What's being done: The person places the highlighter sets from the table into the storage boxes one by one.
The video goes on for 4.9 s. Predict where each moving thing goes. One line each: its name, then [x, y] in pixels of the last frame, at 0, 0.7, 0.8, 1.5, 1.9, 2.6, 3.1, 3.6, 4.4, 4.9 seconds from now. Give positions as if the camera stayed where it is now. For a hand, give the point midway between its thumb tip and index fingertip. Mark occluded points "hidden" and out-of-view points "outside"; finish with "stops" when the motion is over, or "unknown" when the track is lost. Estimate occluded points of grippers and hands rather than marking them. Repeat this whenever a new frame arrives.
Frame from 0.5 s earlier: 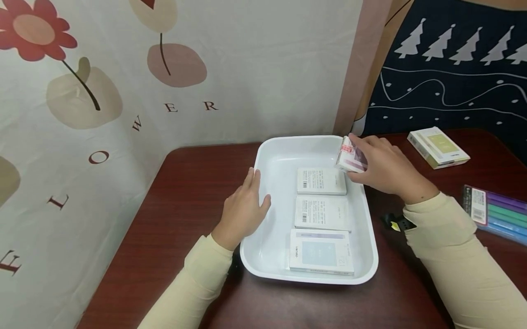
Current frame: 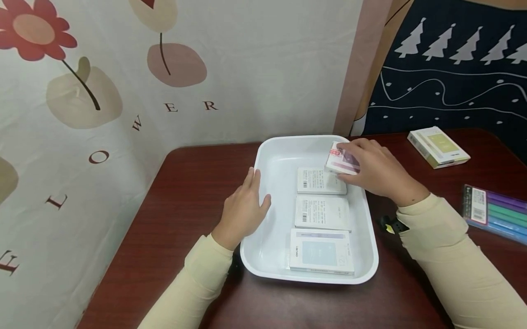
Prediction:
white and purple highlighter box: [344, 160] [340, 165] [339, 165] [341, 165] [337, 165] [326, 164] [323, 167] [321, 172] stops
right hand: [332, 163] [327, 171] [327, 171] [335, 170] [330, 171] [317, 170] [313, 174] [312, 176] [312, 181] [312, 182]

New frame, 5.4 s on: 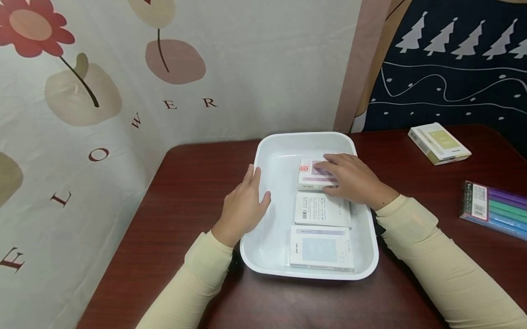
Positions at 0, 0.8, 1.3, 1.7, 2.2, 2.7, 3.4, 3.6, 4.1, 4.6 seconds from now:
white and yellow highlighter box: [440, 143] [440, 143] [440, 143] [440, 143] [440, 143] [440, 143] [440, 143] [440, 143] [440, 143] [431, 137]
right hand: [313, 178] [314, 179] [312, 178] [317, 168] [347, 155] [371, 146] [395, 145] [398, 145] [409, 144] [416, 143]

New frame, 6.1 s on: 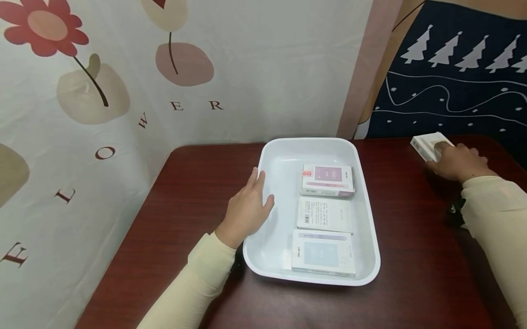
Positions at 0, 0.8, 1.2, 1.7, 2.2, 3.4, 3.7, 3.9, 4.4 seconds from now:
white and yellow highlighter box: [435, 147] [433, 149] [433, 151] [429, 153] [425, 155] [418, 160] stops

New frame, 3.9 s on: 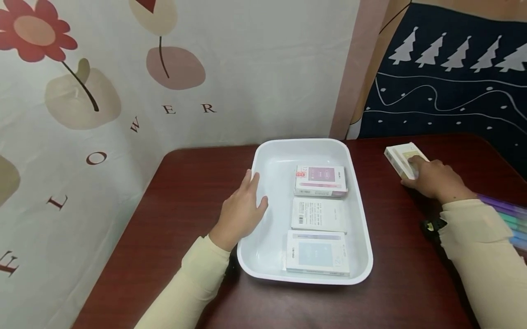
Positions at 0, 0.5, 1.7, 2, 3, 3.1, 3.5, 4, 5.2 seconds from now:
white and yellow highlighter box: [407, 160] [406, 160] [403, 160] [401, 161] [398, 160] [398, 160] [395, 160] [392, 160] [386, 155]
right hand: [402, 171] [402, 171] [401, 169] [400, 168] [397, 165] [396, 165] [393, 165] [390, 164] [383, 160]

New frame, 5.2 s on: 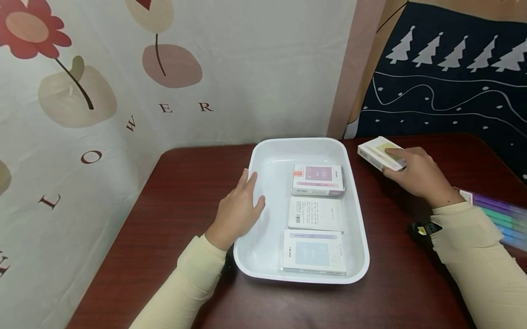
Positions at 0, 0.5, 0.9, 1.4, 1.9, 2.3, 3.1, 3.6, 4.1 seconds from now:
white and yellow highlighter box: [383, 154] [381, 151] [379, 149] [377, 149] [374, 149] [371, 149] [367, 150] [365, 150] [360, 151]
right hand: [380, 159] [377, 156] [376, 155] [374, 155] [371, 155] [369, 156] [364, 157] [361, 157] [357, 158]

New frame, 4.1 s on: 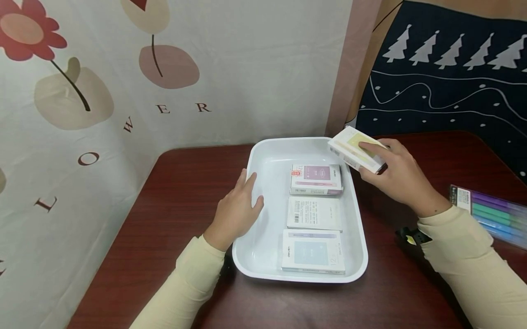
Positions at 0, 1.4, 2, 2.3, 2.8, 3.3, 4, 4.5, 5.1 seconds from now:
white and yellow highlighter box: [358, 150] [340, 159] [335, 163] [331, 167] [324, 174] [321, 177] [316, 184] [314, 190] [313, 193]
right hand: [355, 157] [339, 168] [333, 173] [329, 177] [323, 183] [319, 187] [315, 195] [314, 200] [313, 203]

